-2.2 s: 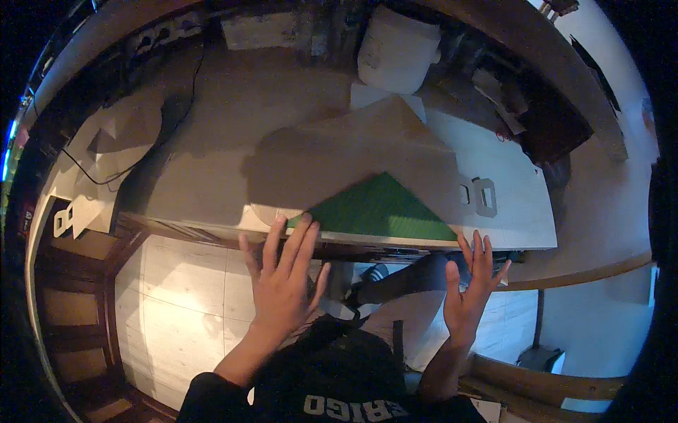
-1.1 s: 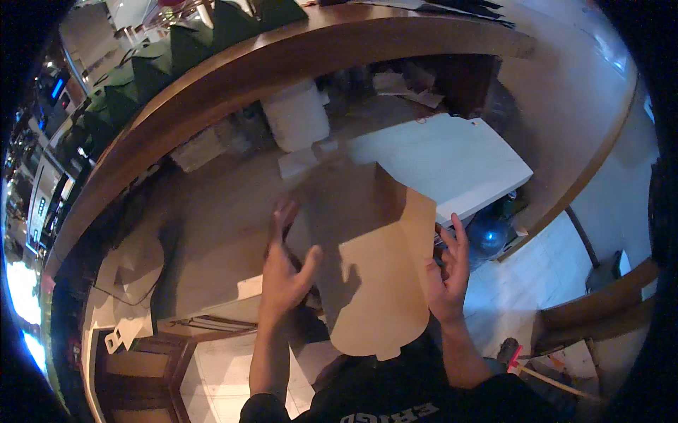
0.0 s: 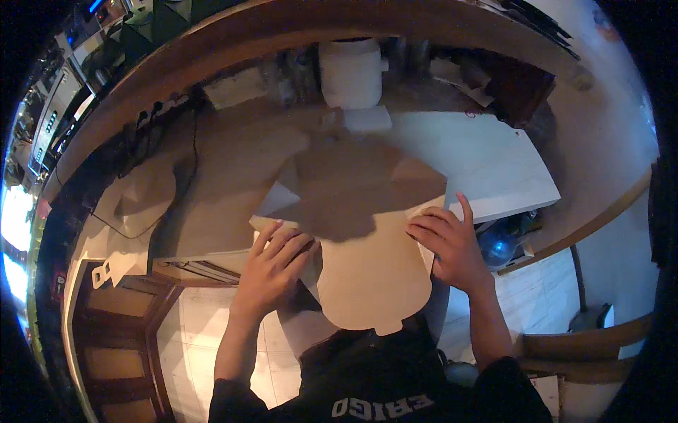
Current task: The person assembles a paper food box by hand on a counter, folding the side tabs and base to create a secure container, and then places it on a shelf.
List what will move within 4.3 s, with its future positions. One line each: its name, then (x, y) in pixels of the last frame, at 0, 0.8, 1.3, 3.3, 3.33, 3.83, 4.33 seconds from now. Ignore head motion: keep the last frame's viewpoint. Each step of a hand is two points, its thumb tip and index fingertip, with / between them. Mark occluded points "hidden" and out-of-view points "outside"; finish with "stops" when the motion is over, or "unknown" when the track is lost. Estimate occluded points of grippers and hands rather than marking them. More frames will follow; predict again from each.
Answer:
green and brown paper food box: (360, 211) (353, 207) (355, 207) (356, 188) (356, 188) (357, 186) (346, 186)
left hand: (297, 271)/(314, 244) (291, 259)/(309, 231) (289, 254)/(304, 225) (313, 219)/(297, 190) (314, 218)/(297, 188) (330, 214)/(295, 171) (334, 214)/(297, 168)
right hand: (429, 248)/(413, 233) (422, 242)/(406, 221) (418, 240)/(415, 217) (404, 213)/(417, 187) (404, 214)/(417, 186) (389, 214)/(415, 157) (370, 211)/(399, 190)

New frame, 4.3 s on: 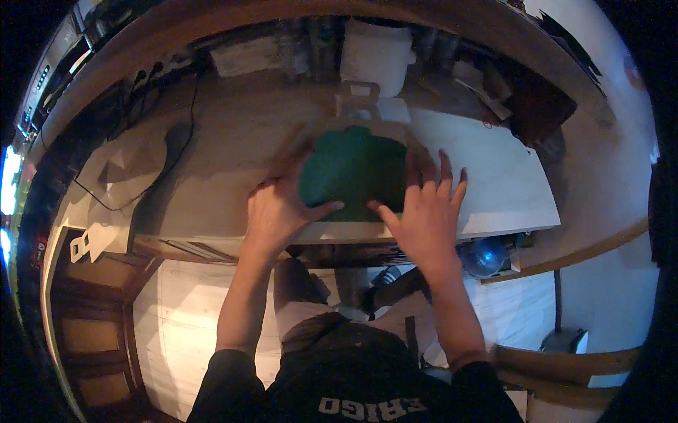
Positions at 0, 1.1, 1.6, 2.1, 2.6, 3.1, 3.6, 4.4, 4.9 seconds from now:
green and brown paper food box: (356, 178) (376, 211) (384, 217) (389, 212) (388, 205) (392, 193) (391, 215) (385, 226) (374, 225)
left hand: (338, 207)/(305, 150) (384, 309)/(390, 267) (266, 260)/(269, 231) (263, 304)/(291, 280) (312, 260)/(343, 233) (342, 218)/(333, 170) (370, 314)/(380, 229) (411, 216)/(412, 174) (395, 195)/(415, 157)
right hand: (377, 208)/(411, 191) (418, 291)/(431, 251) (488, 232)/(504, 204) (411, 294)/(412, 273) (442, 262)/(439, 240) (438, 227)/(465, 183) (464, 205)/(474, 180) (457, 204)/(455, 167) (441, 193)/(433, 162)

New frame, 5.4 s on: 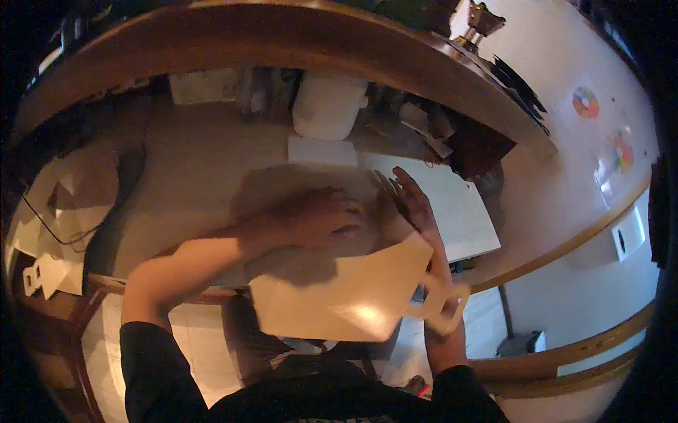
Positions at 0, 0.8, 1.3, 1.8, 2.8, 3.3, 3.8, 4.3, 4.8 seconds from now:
green and brown paper food box: (331, 264) (265, 216) (275, 217) (273, 215) (315, 287) (339, 285) (286, 268) (269, 223) (268, 222)
left hand: (346, 234)/(360, 218) (334, 221)/(317, 214) (306, 245)/(293, 237) (318, 270)/(320, 245) (337, 264)/(346, 234) (336, 269)/(350, 239) (299, 255)/(322, 239) (329, 239)/(310, 232) (323, 248)/(304, 243)
right hand: (394, 199)/(389, 177) (349, 252)/(346, 233) (351, 289)/(344, 259) (384, 269)/(379, 251) (392, 256)/(378, 236) (382, 218)/(377, 196) (366, 238)/(361, 223) (352, 265)/(349, 246) (374, 298)/(364, 264)

